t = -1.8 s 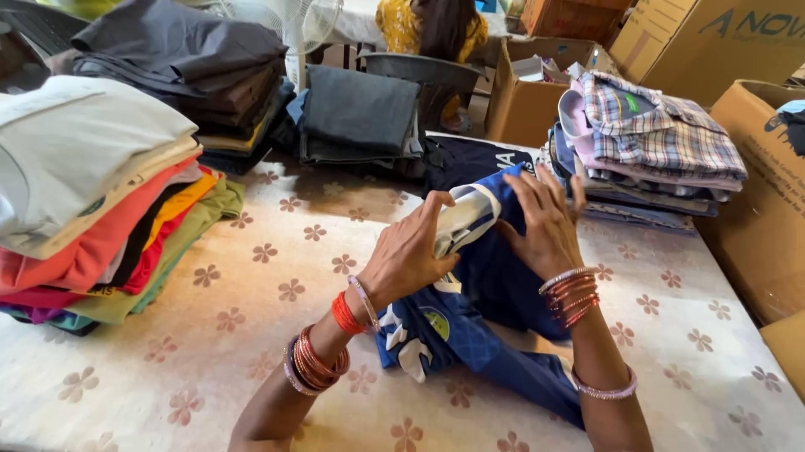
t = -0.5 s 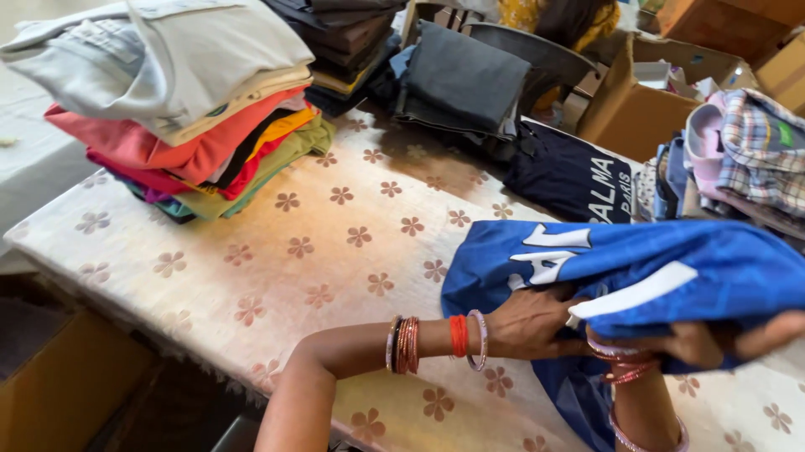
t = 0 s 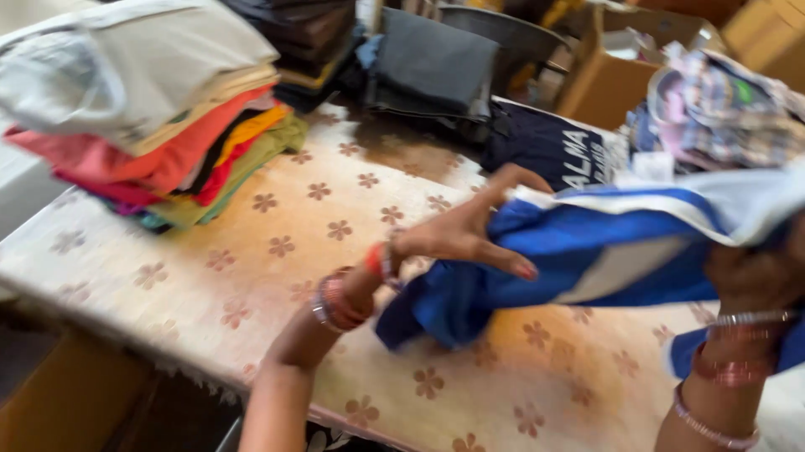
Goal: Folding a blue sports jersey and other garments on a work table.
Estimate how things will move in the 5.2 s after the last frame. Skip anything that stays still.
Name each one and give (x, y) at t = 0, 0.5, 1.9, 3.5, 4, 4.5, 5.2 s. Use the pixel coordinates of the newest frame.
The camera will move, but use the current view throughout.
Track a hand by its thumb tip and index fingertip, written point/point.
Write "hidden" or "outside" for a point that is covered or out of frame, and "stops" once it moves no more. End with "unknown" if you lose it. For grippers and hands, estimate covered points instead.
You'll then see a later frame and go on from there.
blue sports jersey: (604, 257) (732, 280) (479, 274) (482, 261) (491, 270) (498, 278) (492, 283)
left hand: (530, 262)/(548, 191) (677, 215)/(730, 178) (331, 376)/(333, 311) (287, 318)/(286, 314) (279, 325)/(279, 335) (351, 262)/(359, 241) (398, 163)/(382, 149)

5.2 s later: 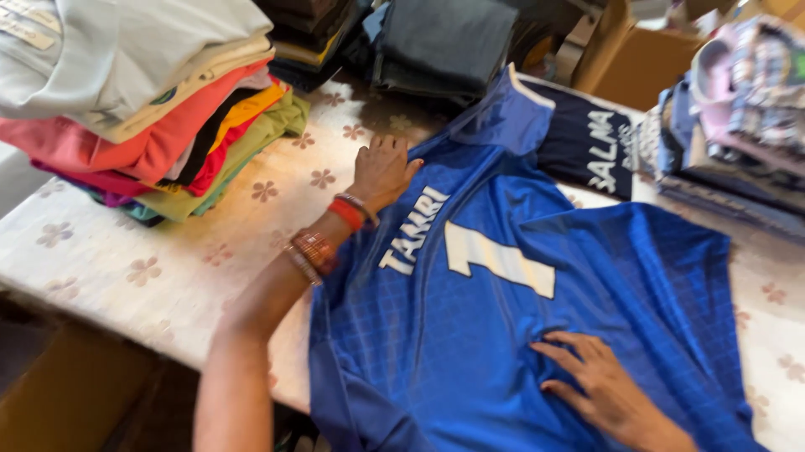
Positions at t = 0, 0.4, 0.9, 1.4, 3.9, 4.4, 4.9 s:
blue sports jersey: (522, 301) (523, 291) (516, 310) (513, 306) (527, 297) (507, 316) (536, 312)
left hand: (420, 164)/(402, 148) (382, 127)/(374, 126) (364, 119)/(362, 122) (491, 155)/(512, 155) (337, 435)/(318, 431) (266, 434)/(281, 427) (364, 350)/(364, 311)
right hand: (546, 389)/(536, 347) (537, 385)/(530, 348) (563, 379)/(556, 338) (720, 245)/(731, 227) unknown

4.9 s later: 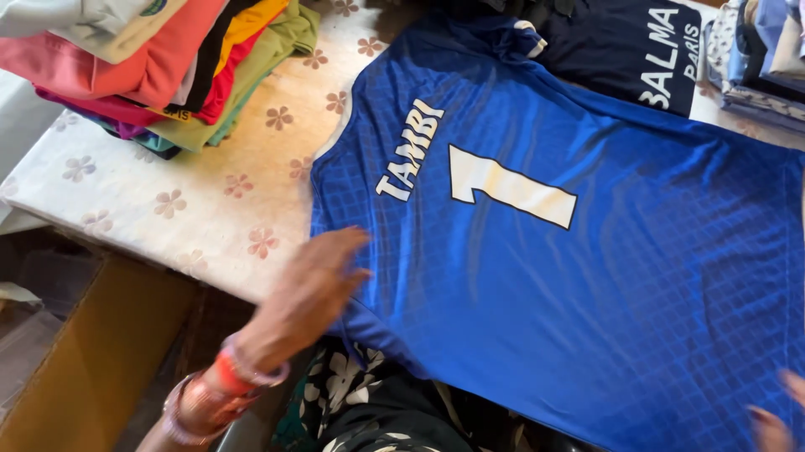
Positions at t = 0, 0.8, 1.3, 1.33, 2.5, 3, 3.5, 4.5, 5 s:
blue sports jersey: (553, 239) (534, 251) (512, 236) stops
left hand: (364, 280)/(362, 239) (446, 279)/(455, 216) (348, 223)/(337, 171) (347, 222)/(334, 171) (467, 135)/(454, 98) (412, 83)/(406, 54) (434, 72)/(425, 55) (384, 51)/(372, 20) (492, 127)/(496, 88)
right hand: (727, 387)/(747, 356) (583, 344)/(608, 291) (757, 363)/(803, 337) (759, 361)/outside (581, 215)/(587, 172) unknown

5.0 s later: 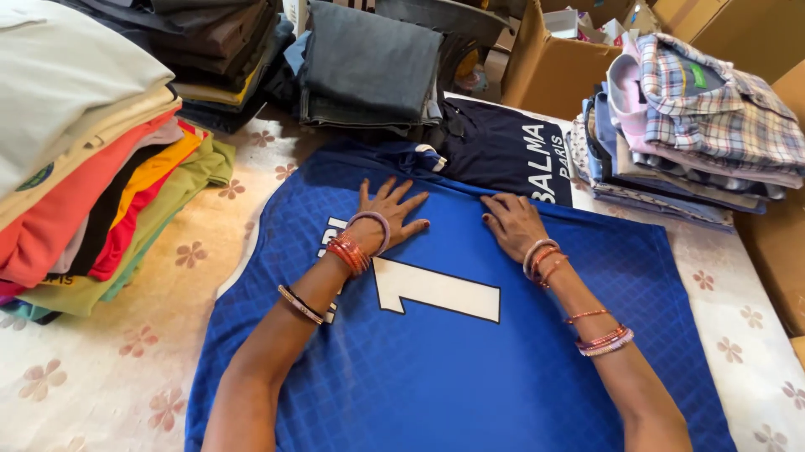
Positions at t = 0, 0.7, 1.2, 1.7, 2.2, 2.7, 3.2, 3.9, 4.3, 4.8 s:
left hand: (426, 224)/(424, 191) (395, 192)/(376, 161) (396, 195)/(378, 164) (401, 195)/(382, 165) (311, 254)/(299, 215) (328, 267)/(327, 223) (350, 385)/(349, 325) (334, 380)/(345, 324) outside/(386, 397) (203, 413)/(187, 374)
right hand: (485, 218)/(483, 199) (478, 246)/(485, 214) (634, 232)/(656, 214) (510, 301)/(525, 257) (647, 310)/(671, 291) (607, 314)/(633, 280) (555, 413)/(554, 356) (585, 433)/(604, 377) outside/(596, 442) outside

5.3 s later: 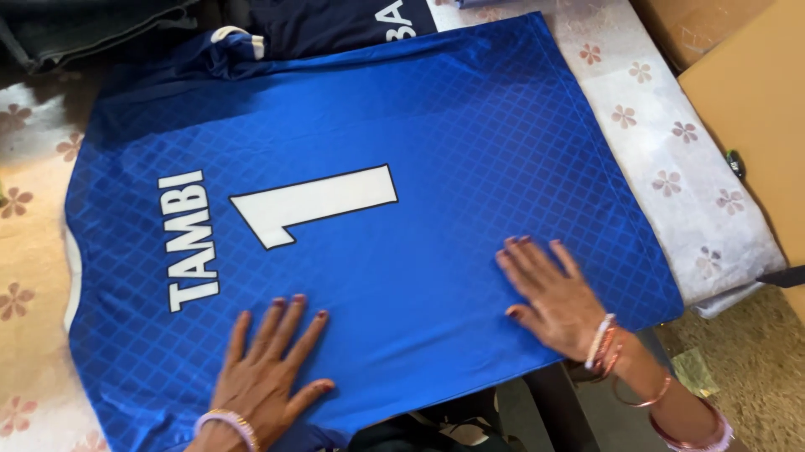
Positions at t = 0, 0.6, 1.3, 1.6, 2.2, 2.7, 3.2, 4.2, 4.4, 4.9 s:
left hand: (326, 377)/(315, 310) (191, 324)/(135, 273) (197, 245)/(162, 196) (221, 228)/(183, 172) (209, 130)/(175, 91) (210, 122)/(172, 80) (193, 124)/(159, 90) (294, 256)/(285, 199) (223, 269)/(206, 219) (237, 280)/(209, 228)
right hand: (509, 310)/(508, 251) (560, 243)/(580, 182) (550, 145)/(565, 102) (510, 157)/(527, 104) (503, 79)/(517, 44) (478, 90)/(493, 44) (530, 70)/(543, 38) (489, 220)/(488, 171) (566, 199)/(577, 154) (560, 222)/(575, 172)

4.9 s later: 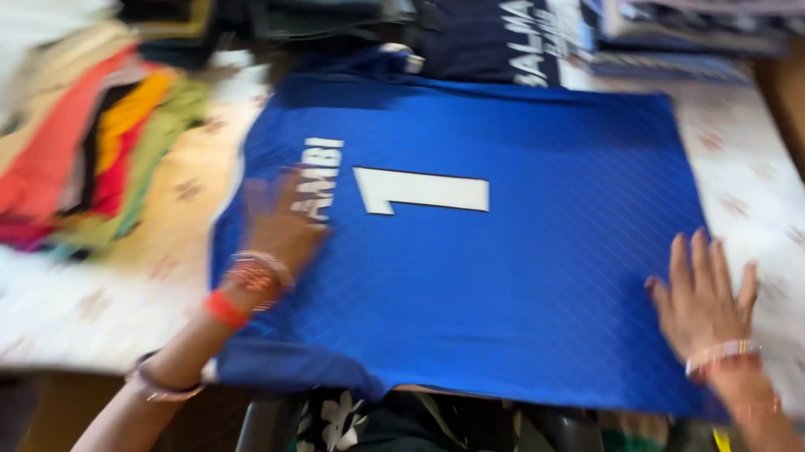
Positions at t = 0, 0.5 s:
left hand: (332, 234)/(327, 185) (292, 287)/(269, 238)
right hand: (646, 282)/(676, 237) (628, 306)/(648, 264)

